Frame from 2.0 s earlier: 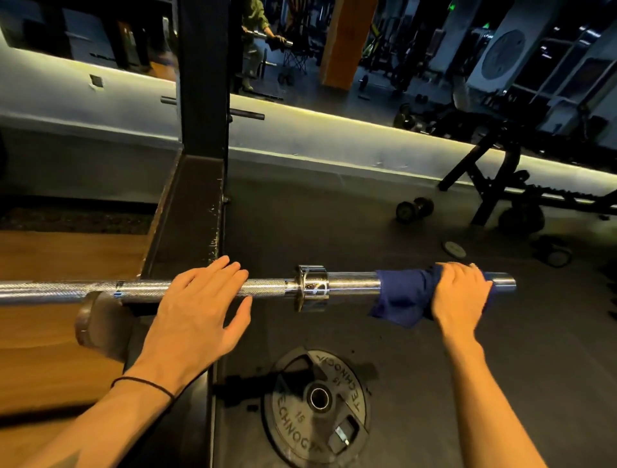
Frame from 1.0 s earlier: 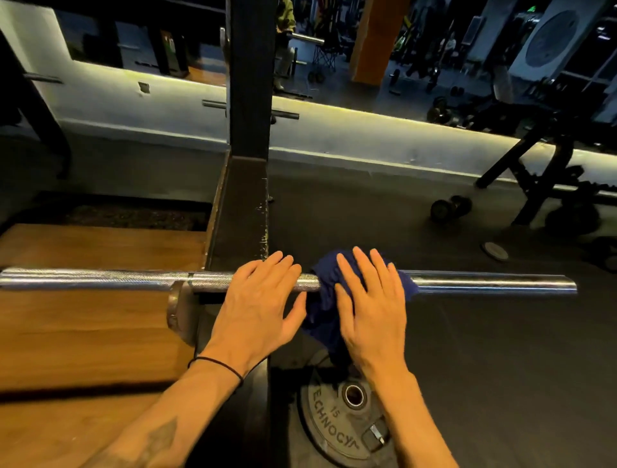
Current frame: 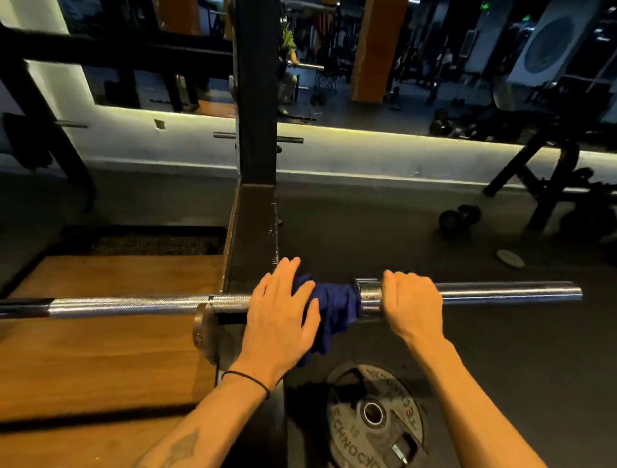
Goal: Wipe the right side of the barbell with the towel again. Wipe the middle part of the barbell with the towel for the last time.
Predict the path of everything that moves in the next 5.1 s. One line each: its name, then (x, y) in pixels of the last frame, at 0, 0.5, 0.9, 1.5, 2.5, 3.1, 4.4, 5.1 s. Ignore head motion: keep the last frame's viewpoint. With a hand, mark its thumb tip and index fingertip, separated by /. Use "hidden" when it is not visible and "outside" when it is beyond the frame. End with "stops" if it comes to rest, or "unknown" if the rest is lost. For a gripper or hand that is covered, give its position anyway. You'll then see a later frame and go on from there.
dark blue towel: (323, 311) (278, 318) (312, 308) (272, 315) (302, 313) (310, 306) (250, 270) (125, 303)
left hand: (311, 301)/(306, 282) (290, 294)/(278, 305) (334, 295)/(322, 300) (291, 296)/(280, 301) (343, 299)/(331, 290) (350, 294)/(341, 292) (227, 170)/(219, 189) (155, 300)/(163, 291)
right hand: (384, 286)/(391, 294) (385, 283)/(390, 299) (388, 280)/(389, 297) (389, 281)/(392, 299) (390, 281)/(387, 298) (391, 278)/(387, 293) (303, 275)/(309, 296) (281, 307)/(281, 304)

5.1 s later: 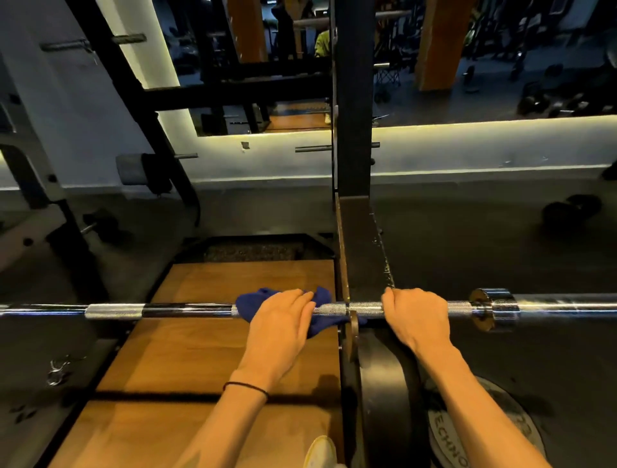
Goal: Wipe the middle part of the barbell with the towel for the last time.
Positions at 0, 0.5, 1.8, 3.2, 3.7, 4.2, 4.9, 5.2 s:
dark blue towel: (284, 309) (287, 319) (227, 332) (312, 318) (296, 325) (274, 335) (224, 330) (213, 333)
left hand: (307, 307)/(308, 299) (298, 303)/(300, 294) (293, 302)/(291, 313) (324, 310)/(319, 301) (336, 305)/(333, 305) (327, 305)/(327, 311) (246, 309)/(240, 316) (247, 315)/(242, 315)
right hand: (404, 314)/(405, 312) (395, 288)/(401, 311) (396, 285)/(403, 310) (397, 284)/(402, 309) (396, 285)/(401, 309) (396, 284)/(402, 309) (399, 271)/(390, 272) (272, 253)/(272, 255)

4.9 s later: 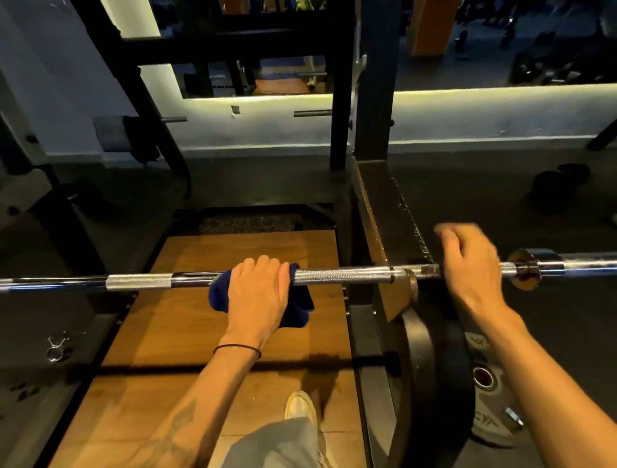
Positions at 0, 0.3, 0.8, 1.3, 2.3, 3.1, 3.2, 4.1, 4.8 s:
dark blue towel: (262, 294) (250, 298) (262, 294) (160, 300) (214, 292) (179, 309) (117, 307) (132, 304) (139, 301)
left hand: (283, 273)/(277, 280) (286, 279)/(279, 280) (308, 270)/(302, 281) (214, 263)/(217, 279) (213, 264)/(203, 281) (196, 268)/(184, 285) (159, 269)/(149, 286) (155, 271)/(150, 285) (181, 280)/(171, 285)
right hand: (448, 230)/(435, 233) (321, 212)/(316, 215) (334, 262)/(341, 282) (327, 248)/(337, 279) (329, 250)/(341, 277) (331, 249)/(340, 278) (331, 248)/(341, 277) (332, 249)/(342, 279) (206, 262)/(208, 287)

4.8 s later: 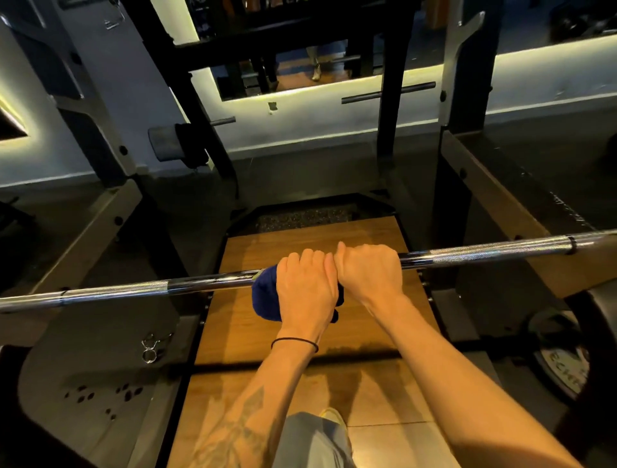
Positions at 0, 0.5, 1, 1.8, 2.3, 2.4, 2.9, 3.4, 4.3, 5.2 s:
dark blue towel: (291, 294) (217, 297) (254, 290) (172, 306) (291, 286) (239, 295) (260, 292) (189, 297) (273, 289) (210, 300)
left hand: (326, 270)/(320, 275) (249, 262)/(246, 278) (263, 270)/(257, 281) (210, 271)/(209, 288) (307, 266)/(300, 271) (270, 268)/(261, 279) (310, 261)/(304, 274) (228, 267)/(229, 284) (305, 257)/(299, 262) (229, 267)/(225, 278)
right hand: (349, 250)/(360, 274) (346, 240)/(359, 268) (347, 240)/(359, 269) (348, 238)/(358, 266) (350, 240)/(362, 264) (349, 240)/(361, 264) (347, 241)/(359, 269) (353, 250)/(359, 261) (358, 254)/(360, 260) (347, 240)/(351, 264)

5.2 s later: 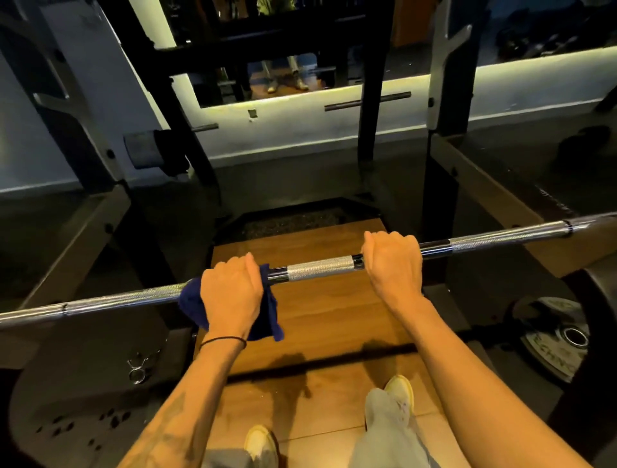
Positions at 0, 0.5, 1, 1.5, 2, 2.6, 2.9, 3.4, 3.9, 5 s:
dark blue towel: (233, 301) (230, 298) (170, 312) (258, 292) (119, 315) (77, 318) (164, 312) (100, 321) (210, 303) (123, 319)
left hand: (252, 266)/(246, 277) (253, 267)/(249, 271) (184, 285)/(178, 294) (270, 273)/(264, 280) (149, 279)/(154, 293) (106, 289)/(103, 306) (213, 269)/(212, 287) (147, 278)/(148, 296) (239, 273)/(233, 284) (146, 292)/(140, 304)
right hand: (369, 233)/(373, 256) (269, 256)/(279, 257) (279, 248)/(295, 271) (283, 248)/(300, 275) (286, 251)/(302, 277) (286, 249)/(302, 277) (284, 249)/(301, 277) (286, 248)/(302, 274) (286, 248)/(299, 274) (283, 258)/(294, 276)

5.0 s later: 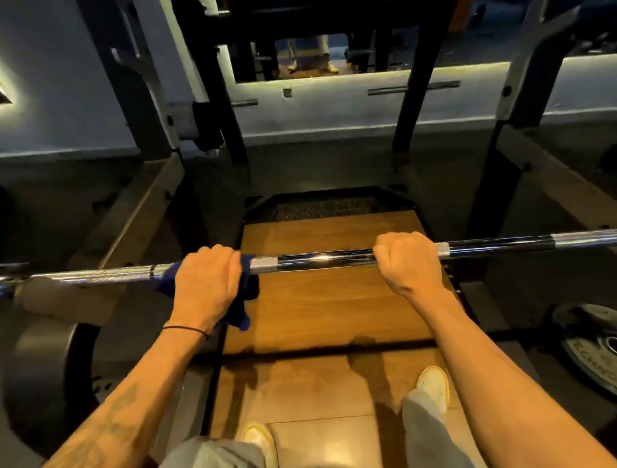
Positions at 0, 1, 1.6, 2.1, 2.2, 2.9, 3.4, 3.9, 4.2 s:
dark blue towel: (214, 287) (239, 276) (231, 284) (336, 276) (293, 279) (214, 284) (245, 284) (226, 284) (194, 286)
left hand: (237, 261)/(228, 273) (311, 246)/(302, 259) (256, 259)/(247, 266) (353, 248)/(345, 249) (309, 253)/(301, 258) (229, 258)/(225, 271) (246, 267)/(241, 272) (251, 248)/(246, 265) (200, 260)/(194, 269)
right hand: (379, 240)/(385, 259) (370, 239)/(379, 254) (375, 238)/(381, 254) (376, 240)/(381, 257) (375, 239)/(380, 256) (278, 251)/(283, 248) (275, 243)/(284, 250) (272, 238)/(284, 255) (277, 244)/(287, 258)

